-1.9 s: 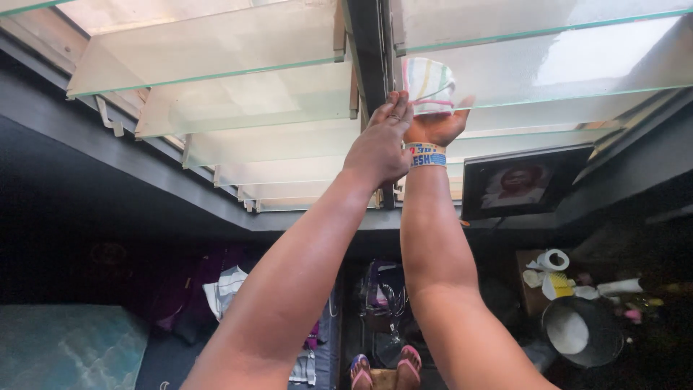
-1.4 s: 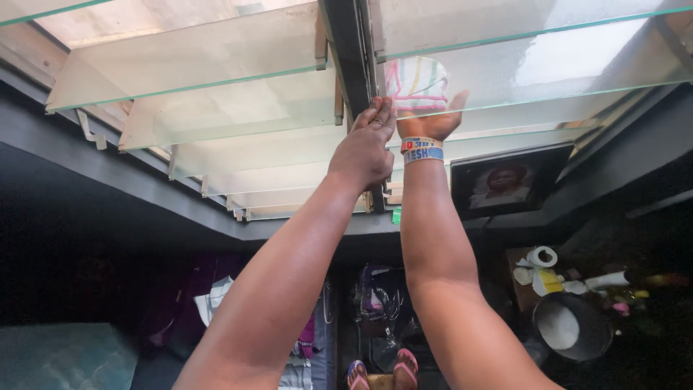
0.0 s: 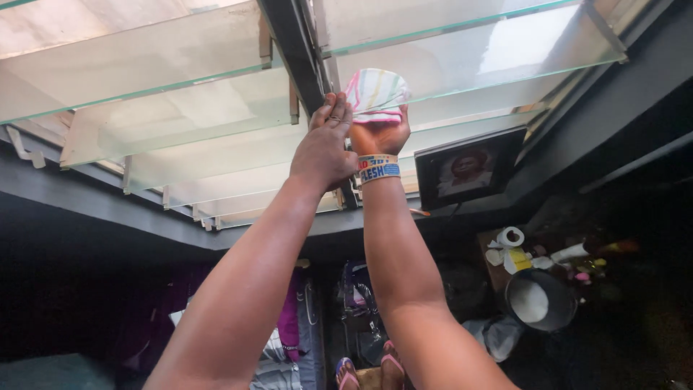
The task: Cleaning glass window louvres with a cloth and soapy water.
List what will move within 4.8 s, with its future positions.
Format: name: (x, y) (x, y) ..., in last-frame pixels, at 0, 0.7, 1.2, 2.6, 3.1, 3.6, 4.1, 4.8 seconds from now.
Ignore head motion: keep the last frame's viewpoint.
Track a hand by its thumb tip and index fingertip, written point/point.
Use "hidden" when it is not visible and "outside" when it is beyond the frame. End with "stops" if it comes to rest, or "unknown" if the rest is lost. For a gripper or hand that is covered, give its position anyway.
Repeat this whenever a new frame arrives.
white cloth with pink edging and stripes: (378, 95) (455, 74) (385, 80) (413, 71) (523, 85) (533, 43) (482, 71) (585, 48)
left hand: (350, 153)/(345, 104) (348, 151)/(350, 101) (350, 153)/(351, 103) (352, 151)/(352, 95) (350, 152)/(352, 98) (354, 150)/(358, 93) (352, 149)/(356, 94) (358, 147)/(364, 89)
right hand: (407, 101)/(384, 77) (493, 78)/(485, 52) (420, 77)/(398, 54) (448, 69)/(430, 43) (573, 83)/(555, 52) (562, 44)/(559, 11) (526, 72)/(510, 45) (621, 59)/(615, 25)

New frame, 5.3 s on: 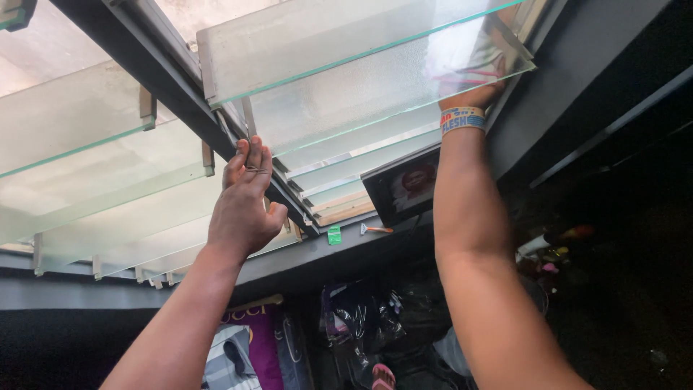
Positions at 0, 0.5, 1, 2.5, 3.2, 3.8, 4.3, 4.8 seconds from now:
white cloth with pink edging and stripes: (468, 63) (533, 55) (502, 38) (288, 111) (483, 61) (331, 119) (478, 44) (294, 93)
right hand: (501, 67)/(485, 39) (518, 60)/(524, 50) (471, 33)/(483, 38) (273, 135)/(271, 119) (468, 53)/(476, 48) (317, 140)/(317, 120) (455, 45)/(464, 29) (278, 112)/(288, 86)

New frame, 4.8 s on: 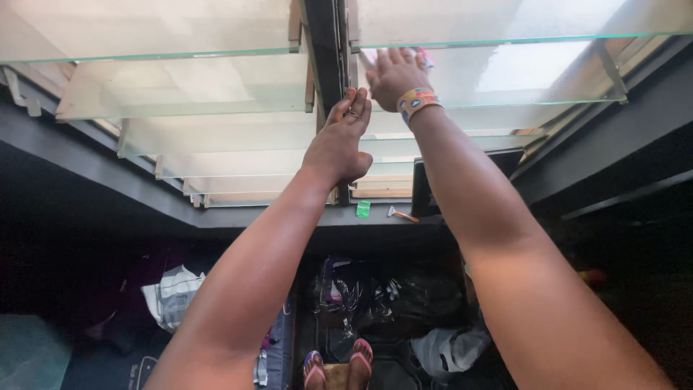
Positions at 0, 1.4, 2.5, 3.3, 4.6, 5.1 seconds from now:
white cloth with pink edging and stripes: (395, 57) (375, 321) outside (525, 381) (517, 341) (489, 322)
left hand: (360, 153)/(364, 96) (300, 341)/(297, 313) outside (511, 369)/(506, 366) (512, 320)/(509, 317) (474, 322)/(479, 318)
right hand: (375, 70)/(390, 50) (390, 311)/(374, 292) outside outside (538, 344)/(534, 350) (501, 330)/(503, 333)

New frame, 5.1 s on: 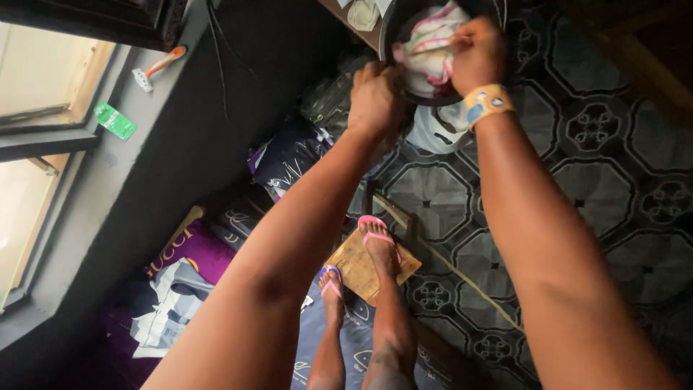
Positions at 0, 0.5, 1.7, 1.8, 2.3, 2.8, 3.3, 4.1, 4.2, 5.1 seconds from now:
white cloth with pink edging and stripes: (431, 46) (441, 17) (444, 26) (445, 30) (450, 18) (456, 27) (461, 11) (472, 3) (465, 7) outside
left hand: (398, 85)/(402, 68) (409, 97)/(398, 60) (421, 99)/(405, 62) (426, 87)/(404, 62) (433, 8)/(449, 31) (459, 13)/(454, 24) (454, 14)/(456, 5) outside/(468, 3) (475, 2)/(472, 5) outside/(472, 30)
right hand: (454, 34)/(462, 34) (431, 35)/(430, 24) (428, 51)/(428, 45) (426, 47)/(433, 46) (448, 10)/(441, 18) (452, 10)/(446, 34) (463, 15)/(463, 16) outside outside outside

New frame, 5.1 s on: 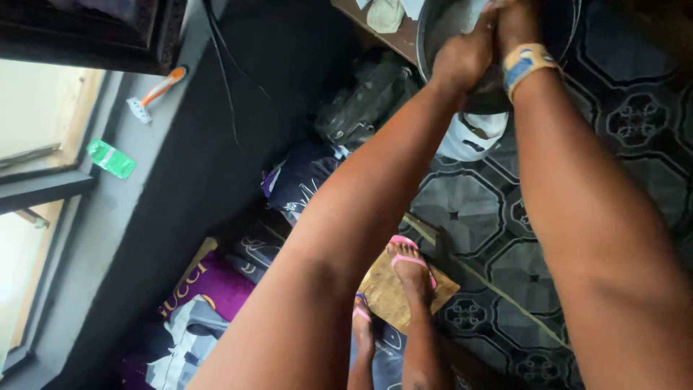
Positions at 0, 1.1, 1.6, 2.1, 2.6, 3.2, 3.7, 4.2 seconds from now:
white cloth with pink edging and stripes: (489, 13) (465, 37) (471, 25) (470, 30) (475, 27) (481, 34) (511, 0) (499, 2)
left hand: (490, 15)/(494, 49) (464, 26)/(466, 43) (477, 17)/(475, 13) (466, 20)/(476, 11) (473, 21)/(465, 8) (479, 45)/(479, 5) (481, 43)/(469, 13) (483, 34)/(467, 32)
right hand: (507, 5)/(503, 2) (477, 34)/(477, 27) (461, 25)/(457, 41) (474, 22)/(475, 27) (471, 36)/(475, 35) (483, 33)/(483, 25) outside unknown

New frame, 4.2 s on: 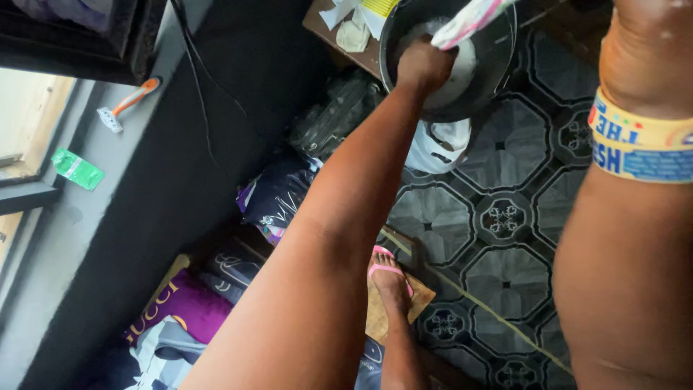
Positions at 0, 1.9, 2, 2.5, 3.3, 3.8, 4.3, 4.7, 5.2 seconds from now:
white cloth with pink edging and stripes: (468, 21) (460, 44) (461, 44) (454, 40) (450, 50) (446, 46) (455, 52) (448, 62) (435, 47)
left hand: (455, 49)/(441, 47) (468, 66)/(471, 43) (438, 18)/(458, 23) (448, 22)/(457, 23) (461, 27)/(468, 27) (460, 45)/(420, 33) (433, 62)/(456, 18) (427, 55)/(442, 36) (420, 66)/(425, 40)

